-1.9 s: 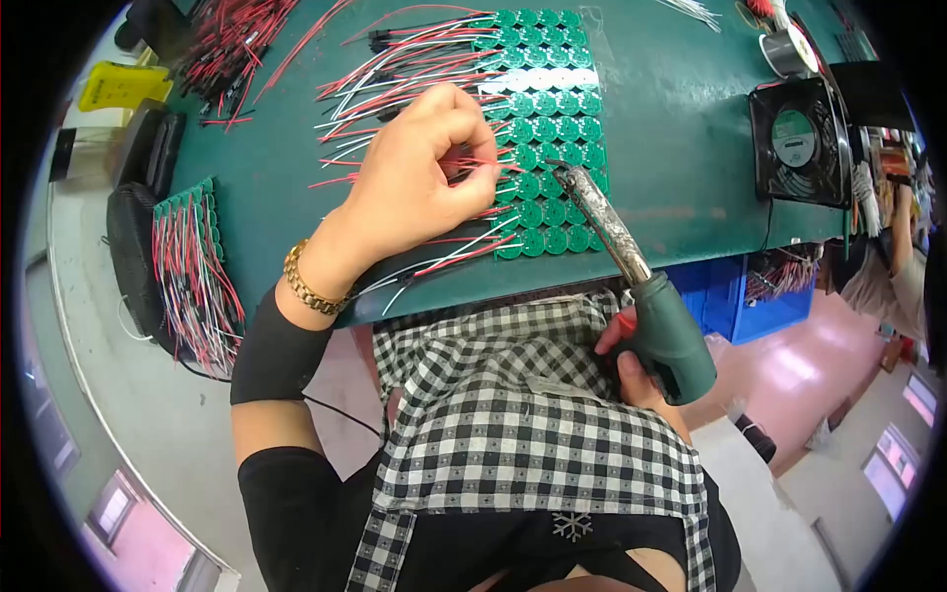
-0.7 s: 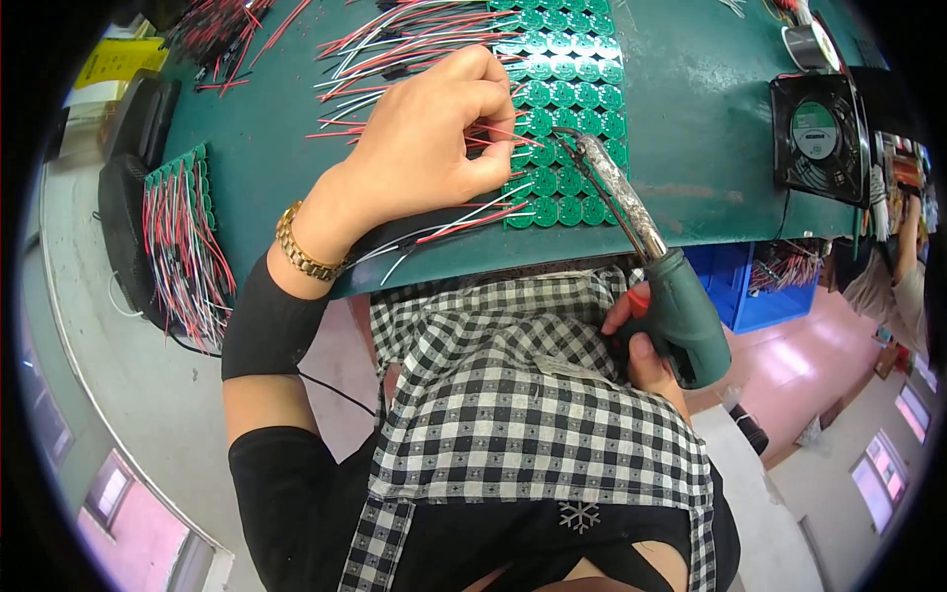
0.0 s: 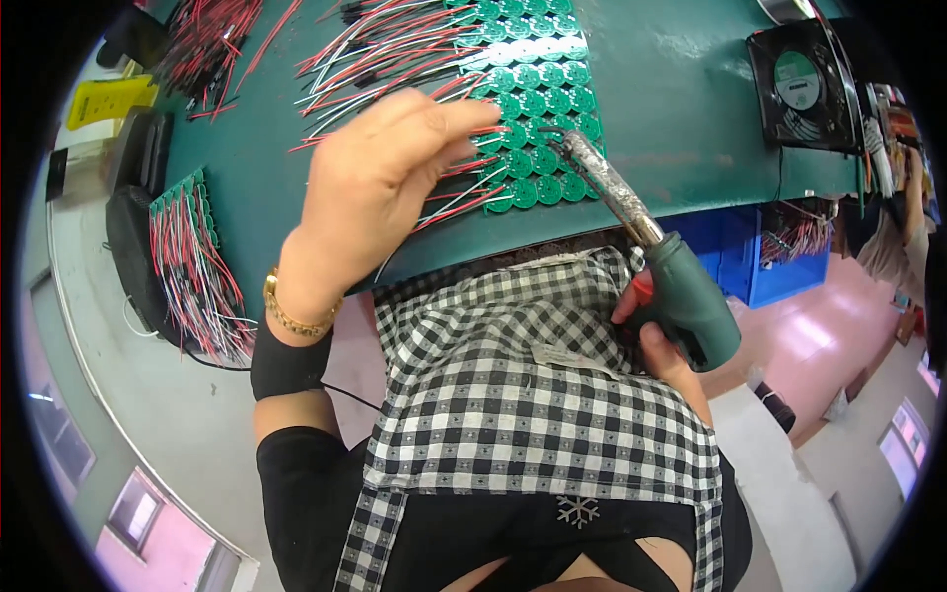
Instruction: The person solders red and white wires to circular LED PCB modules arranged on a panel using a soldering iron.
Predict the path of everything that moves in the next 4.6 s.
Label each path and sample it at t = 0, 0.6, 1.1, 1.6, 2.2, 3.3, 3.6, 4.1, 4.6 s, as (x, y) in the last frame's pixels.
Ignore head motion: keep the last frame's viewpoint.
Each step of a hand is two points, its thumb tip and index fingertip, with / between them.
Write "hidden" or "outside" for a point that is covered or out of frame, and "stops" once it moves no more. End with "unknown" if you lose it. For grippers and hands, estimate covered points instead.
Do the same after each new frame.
green soldering gun: (670, 260) (642, 269) (661, 269) (652, 310) (649, 308) (649, 290) (644, 288) (690, 276) (680, 279)
small bunch of red wires: (471, 132) (450, 174) (428, 175) (346, 215) hidden hidden hidden hidden hidden
single red wire: hidden hidden hidden hidden (234, 8) (455, 208) (455, 206) (448, 201) (440, 197)
left hand: (471, 147)/(476, 124) (460, 176)/(453, 171) (438, 176)/(434, 174) (355, 221)/(343, 217) (234, 14)/(228, 16) (472, 207)/(465, 203) (469, 199)/(465, 197) (462, 197)/(458, 195) (455, 195)/(447, 189)
right hand: (636, 341)/(635, 268) (610, 331)/(604, 312) (622, 337)/(615, 286) (603, 412)/(603, 318) (598, 421)/(605, 320) (622, 346)/(615, 335) (623, 344)/(606, 314) (658, 345)/(649, 281) (642, 352)/(639, 279)

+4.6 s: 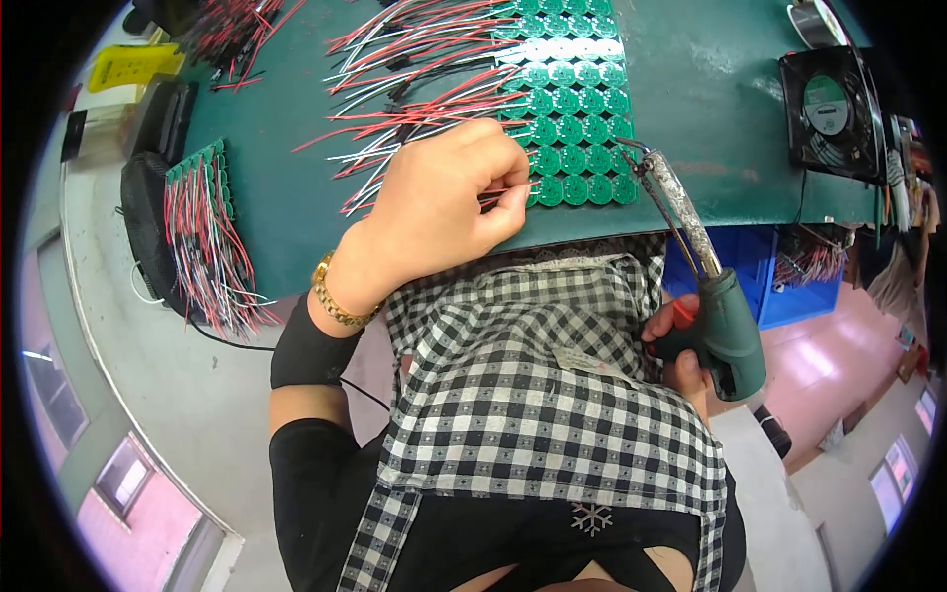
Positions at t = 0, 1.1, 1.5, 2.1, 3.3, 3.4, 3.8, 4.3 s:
green soldering gun: (721, 295) hidden hidden (890, 118) outside outside outside outside

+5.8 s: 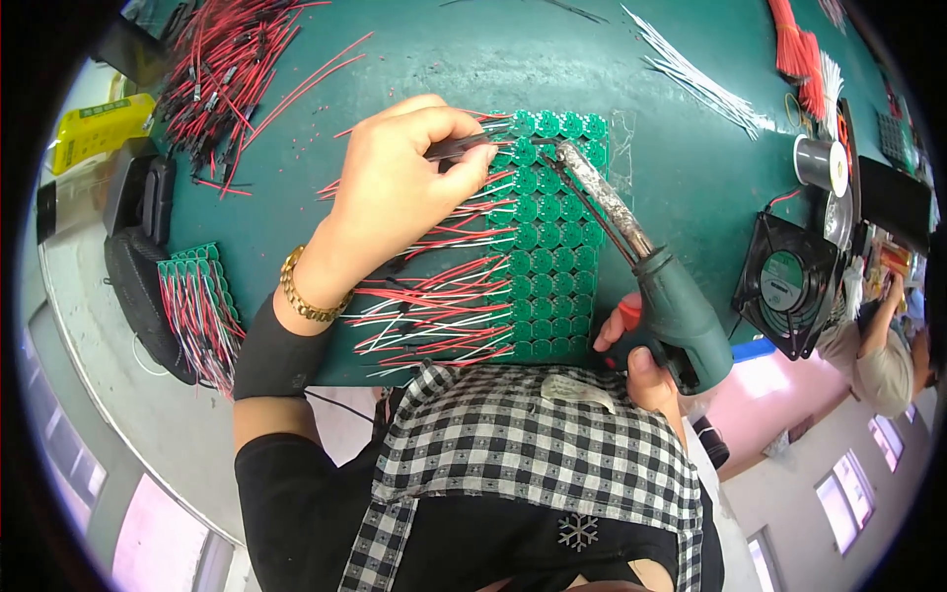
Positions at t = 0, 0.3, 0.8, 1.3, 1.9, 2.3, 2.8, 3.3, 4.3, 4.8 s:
green soldering gun: (660, 275) (636, 268) (624, 264) (629, 274) (619, 280) (610, 273) (603, 273) (606, 281) (629, 269) (607, 269)
bunch of black wires: (459, 144) (451, 149) (447, 151) (435, 160) (427, 158) (443, 172) (448, 178) (448, 185) (460, 145) (464, 186)
left hand: (482, 150)/(477, 139) (470, 157)/(463, 145) (467, 156)/(458, 147) (450, 165)/(441, 155) (443, 164)/(432, 154) (458, 178)/(447, 168) (459, 183)/(451, 175) (458, 190)/(449, 183) (455, 158)/(457, 145) (476, 191)/(471, 185)
right hand: (631, 355)/(623, 295) (601, 347)/(607, 287) (591, 338)/(601, 302) (585, 343)/(598, 287) (587, 353)/(593, 292) (585, 347)/(584, 291) (580, 343)/(578, 301) (575, 347)/(576, 320) (612, 334)/(601, 288) (586, 333)/(587, 284)

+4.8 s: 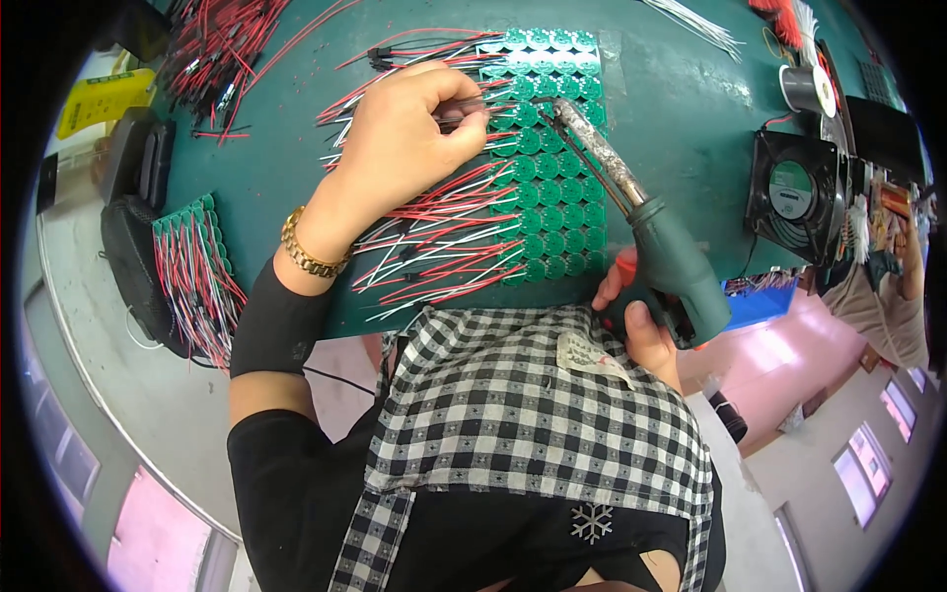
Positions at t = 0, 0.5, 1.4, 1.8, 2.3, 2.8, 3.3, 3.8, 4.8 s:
green soldering gun: (654, 226) (628, 227) (616, 217) (624, 279) (619, 357) (610, 344) (685, 414) (709, 416) (660, 379)
bunch of black wires: (462, 107) (446, 103) (439, 98) (448, 156) (514, 282) (502, 253) (500, 268) (511, 274) (513, 299)
left hand: (479, 113)/(471, 106) (460, 120)/(451, 117) (453, 112)/(441, 108) (466, 161)/(462, 156) (527, 291)/(521, 279) (506, 254)/(508, 248) (508, 275)/(507, 264) (524, 280)/(527, 273) (488, 286)/(543, 290)
right hand: (624, 310)/(624, 242) (599, 304)/(593, 288) (587, 294)/(590, 236) (594, 349)/(596, 286) (584, 400)/(585, 388) (575, 389)/(575, 369) (630, 430)/(653, 393) (657, 436)/(678, 404) (614, 431)/(624, 390)

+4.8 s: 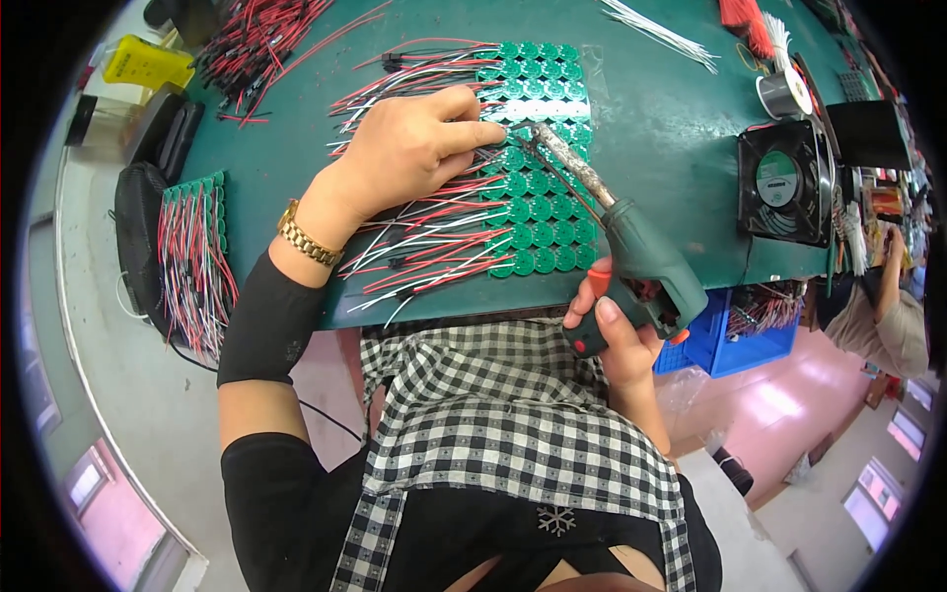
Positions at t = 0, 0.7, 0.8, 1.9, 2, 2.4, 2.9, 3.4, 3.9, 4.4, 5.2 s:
green soldering gun: (627, 228) (668, 242) (668, 242) (640, 265) (641, 274) (605, 288) (599, 273) (619, 279) (623, 290) (605, 300) (594, 305)
bunch of black wires: (476, 154) (488, 144) (488, 144) (453, 176) (451, 181) (440, 183) (442, 179) (441, 177) (441, 177) (441, 195) (449, 202)
left hand: (458, 148)/(498, 134) (469, 135)/(512, 125) (469, 135)/(513, 125) (477, 178)/(475, 171) (473, 179)/(471, 173) (456, 183)/(449, 176) (455, 177)/(445, 173) (453, 177)/(443, 171) (463, 174)/(453, 172) (456, 195)/(446, 193) (450, 202)/(442, 196)
right hand: (596, 307)/(597, 261) (626, 309)/(627, 263) (628, 309)/(630, 264) (601, 327)/(602, 283) (599, 336)/(600, 287) (569, 340)/(569, 299) (568, 331)/(568, 296) (575, 332)/(576, 300) (577, 350)/(587, 295) (569, 360)/(575, 314) (552, 351)/(563, 311)

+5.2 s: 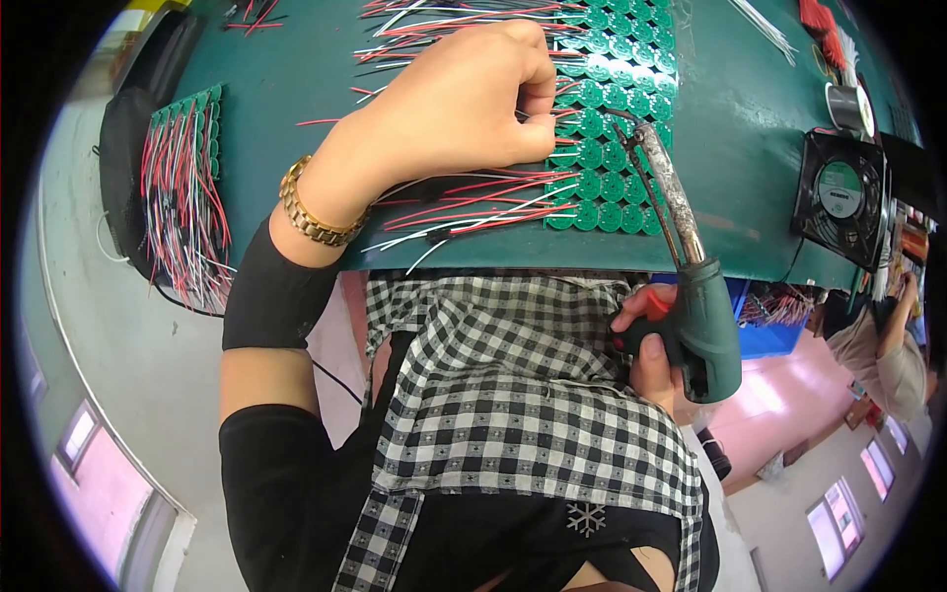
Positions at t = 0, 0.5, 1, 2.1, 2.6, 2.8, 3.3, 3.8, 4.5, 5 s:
green soldering gun: (701, 286) (704, 274) (707, 274) (710, 279) (730, 302) (740, 321) (823, 328) (829, 327) (762, 335) (716, 314)
bunch of black wires: (530, 114) (537, 96) (566, 107) (562, 125) (547, 132) (532, 162) hidden hidden hidden hidden
left hand: (531, 115)/(520, 104) (558, 108)/(546, 96) (587, 116)/(589, 109) (578, 129)/(569, 124) (556, 137)/(554, 128) (540, 158)/(542, 146) outside unknown
right hand: (650, 340)/(653, 284) (662, 330)/(663, 275) (671, 322)/(670, 285) (674, 329)/(666, 286) (682, 362)/(679, 297) (689, 378)/(696, 311) (769, 392)/(782, 326) (780, 392)/(789, 329) (723, 378)/(716, 317) (687, 360)/(674, 318)

